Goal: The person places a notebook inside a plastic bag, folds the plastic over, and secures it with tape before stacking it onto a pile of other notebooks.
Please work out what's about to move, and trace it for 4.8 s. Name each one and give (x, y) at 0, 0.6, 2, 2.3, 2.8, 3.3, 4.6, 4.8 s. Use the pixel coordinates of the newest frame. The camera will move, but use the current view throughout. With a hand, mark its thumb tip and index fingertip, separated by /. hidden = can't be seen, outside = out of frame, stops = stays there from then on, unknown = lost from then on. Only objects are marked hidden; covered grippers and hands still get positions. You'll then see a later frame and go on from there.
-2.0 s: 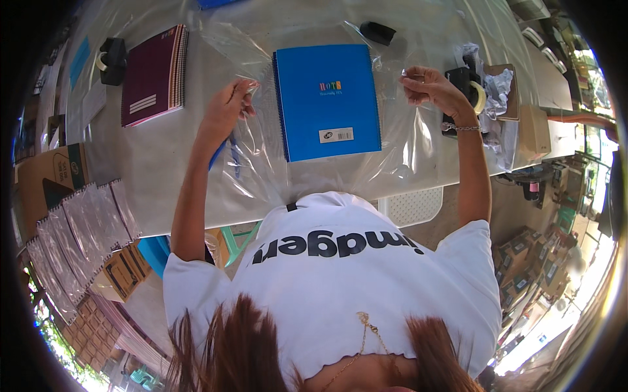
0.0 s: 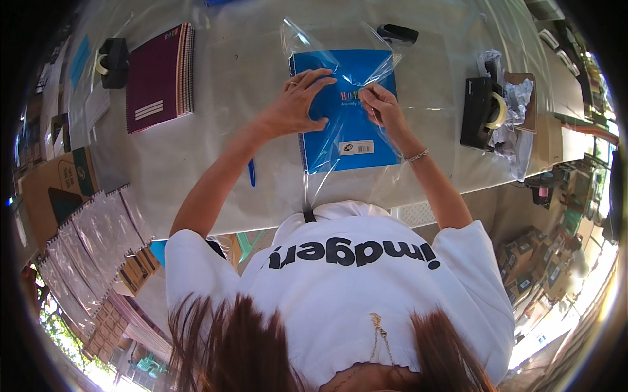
left hand: (324, 121)/(335, 81) (367, 139)/(362, 77) (328, 88)/(325, 73) (342, 114)/(333, 91) (338, 114)/(328, 88) unknown
right hand: (364, 91)/(362, 99) (358, 95)/(356, 98) (348, 119)/(346, 89) (352, 113)/(354, 82) (487, 133)/(482, 131) (480, 152)/(477, 153) (358, 20)/(358, 12) (361, 15)/(357, 14)

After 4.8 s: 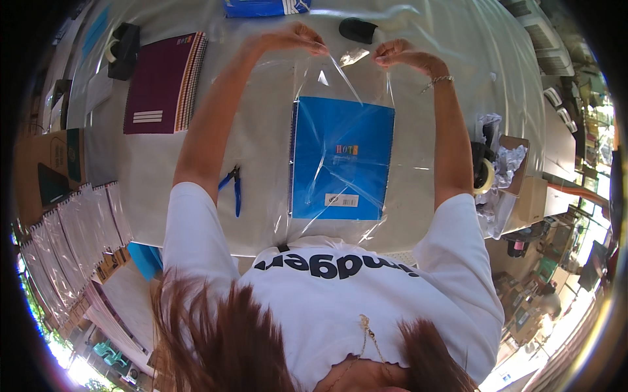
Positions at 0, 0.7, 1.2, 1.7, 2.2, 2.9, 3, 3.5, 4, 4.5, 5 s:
clear plastic wrapping sheet: (342, 149) (342, 154) (341, 155) (340, 156) (340, 158) (340, 159) stops
left hand: (322, 55)/(324, 50) (323, 113)/(293, 76) (314, 108)/(309, 84) (315, 94)/(312, 96) (366, 112)/(357, 91) (366, 114)/(347, 101) (361, 111)/(345, 98) (334, 102)/(322, 85) (335, 103)/(333, 98) (321, 113)/(341, 103) (314, 118)/(342, 102)
right hand: (375, 63)/(371, 59) (371, 115)/(398, 86) (370, 110)/(380, 94) (368, 97)/(366, 103) (363, 99)/(365, 100) (341, 67)/(340, 68) (342, 66)/(340, 69) (345, 80)/(343, 81) (365, 108)/(362, 101) (471, 193)/(469, 191) (464, 204)/(460, 205)

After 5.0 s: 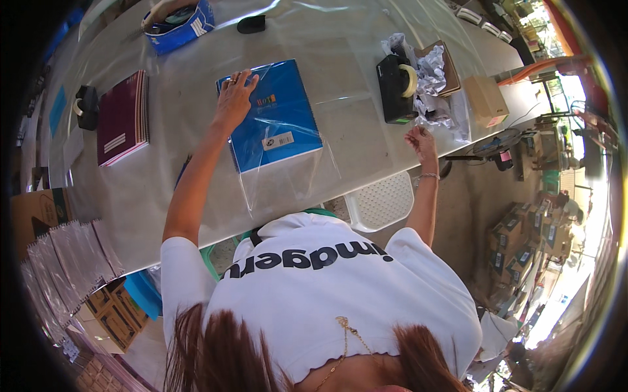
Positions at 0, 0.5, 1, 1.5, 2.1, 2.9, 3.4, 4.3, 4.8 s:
left hand: (241, 95)/(258, 76) (256, 96)/(262, 76) (263, 77)/(256, 63) (243, 176)/(243, 168) (259, 213)/(256, 195) (257, 179)/(258, 140) (267, 171)/(255, 141) (257, 175)/(250, 146) (264, 165)/(259, 138)
right hand: (416, 124)/(414, 127) (293, 70)/(295, 79) (274, 74)/(289, 76) (319, 165)/(322, 142) (333, 187)/(330, 167) (315, 161)/(292, 131) (313, 169)/(295, 148) (344, 160)/(340, 151) (310, 158)/(289, 134)

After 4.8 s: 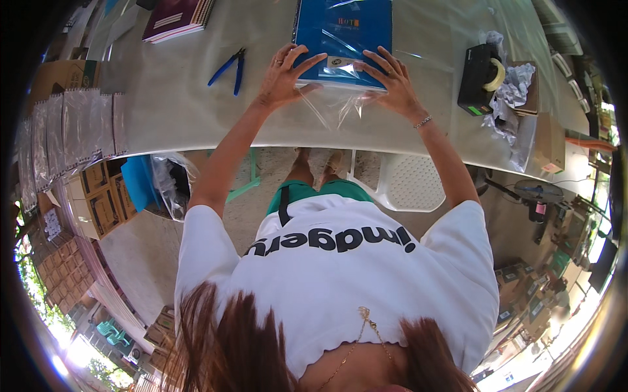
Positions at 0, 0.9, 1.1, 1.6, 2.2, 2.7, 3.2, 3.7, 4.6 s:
clear plastic wrapping sheet: (343, 56) (342, 56) (342, 56) (340, 56) (341, 45) (342, 39) (347, 40) (339, 40) (345, 37)
left hand: (316, 87)/(324, 56) (312, 84)/(320, 60) (311, 88)/(329, 77) (311, 113)/(329, 91) (318, 96)/(319, 83) (328, 84)/(330, 77) (331, 73)/(327, 70) (332, 63)/(328, 65) (339, 61)/(322, 49)
right hand: (367, 101)/(357, 65) (369, 93)/(364, 70) (372, 98)/(361, 87) (355, 120)/(344, 105) (359, 85)/(356, 83) (358, 81)/(364, 75) (485, 90)/(490, 93) (484, 109)/(481, 109) (347, 58)/(354, 55)

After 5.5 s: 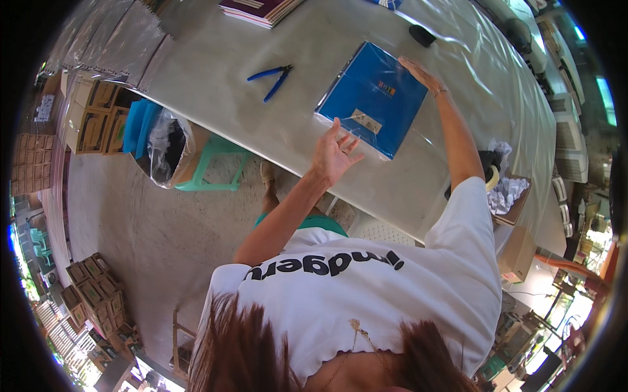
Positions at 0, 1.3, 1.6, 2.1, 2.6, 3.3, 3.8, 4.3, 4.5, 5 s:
stack of spiral notebooks with maroon and blue covers: (260, 10) (260, 10) (260, 10) outside outside (251, 13) (269, 57) (388, 130) (383, 131) (383, 128)

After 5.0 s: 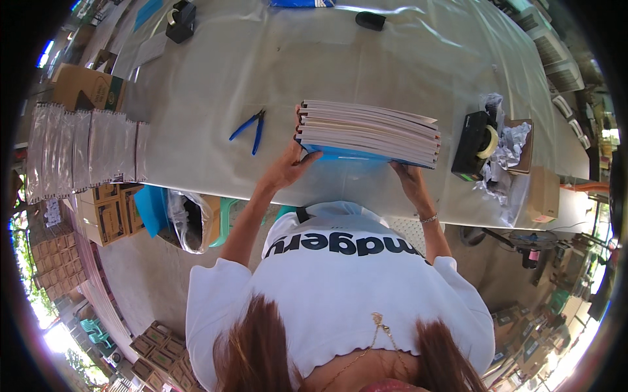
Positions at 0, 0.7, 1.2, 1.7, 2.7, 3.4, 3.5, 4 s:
stack of spiral notebooks with maroon and blue covers: (368, 135) (372, 146) (362, 111) stops
blue-handled pliers: (251, 128) (251, 128) (251, 128) (251, 128) (251, 128) (188, 133) (192, 131) (192, 131)
left hand: (322, 156)/(306, 115) (321, 159)/(312, 124) (335, 107)/(322, 95) (332, 107)/(323, 100) (318, 105)/(310, 91) (229, 109)/(217, 101) (252, 104)/(236, 97) (274, 84)/(274, 83)
right hand: (392, 165)/(394, 150) (395, 169)/(400, 156) (404, 125)/(396, 115) (389, 119)/(390, 118) (391, 120)/(392, 118) (438, 136)/(459, 134) (436, 135)/(457, 137) (440, 124)/(439, 116)

